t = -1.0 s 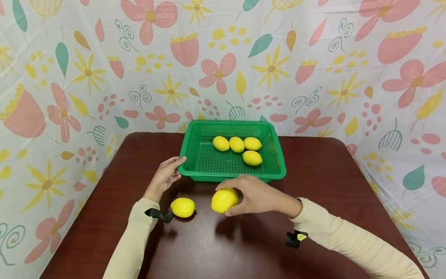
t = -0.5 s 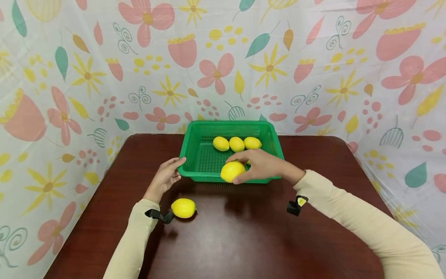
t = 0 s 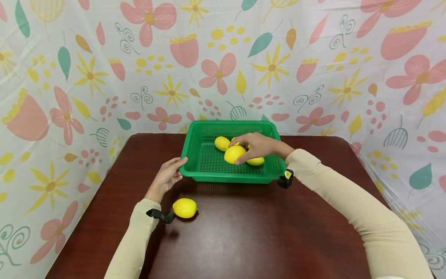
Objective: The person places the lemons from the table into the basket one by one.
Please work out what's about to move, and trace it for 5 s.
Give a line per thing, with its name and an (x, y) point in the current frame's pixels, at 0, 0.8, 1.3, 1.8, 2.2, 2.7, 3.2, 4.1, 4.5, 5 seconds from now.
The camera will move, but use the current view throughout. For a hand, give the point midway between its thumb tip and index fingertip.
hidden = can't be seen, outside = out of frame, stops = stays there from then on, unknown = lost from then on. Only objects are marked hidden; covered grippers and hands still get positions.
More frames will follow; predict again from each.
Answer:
right hand: (239, 155) (238, 152) (238, 152) (239, 152) (236, 144) (228, 156) (206, 191) (188, 211) stops

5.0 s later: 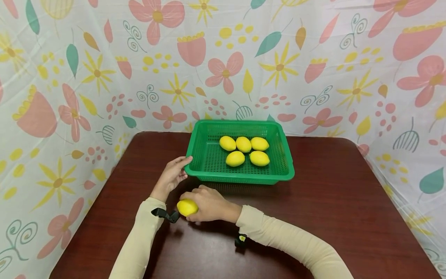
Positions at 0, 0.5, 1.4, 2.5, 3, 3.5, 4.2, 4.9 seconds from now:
yellow lemon: (188, 207) (196, 200) (215, 165) (215, 147) (215, 150) stops
right hand: (192, 209) (199, 203) (217, 166) (220, 147) (219, 150) (220, 152) (223, 144) (250, 154)

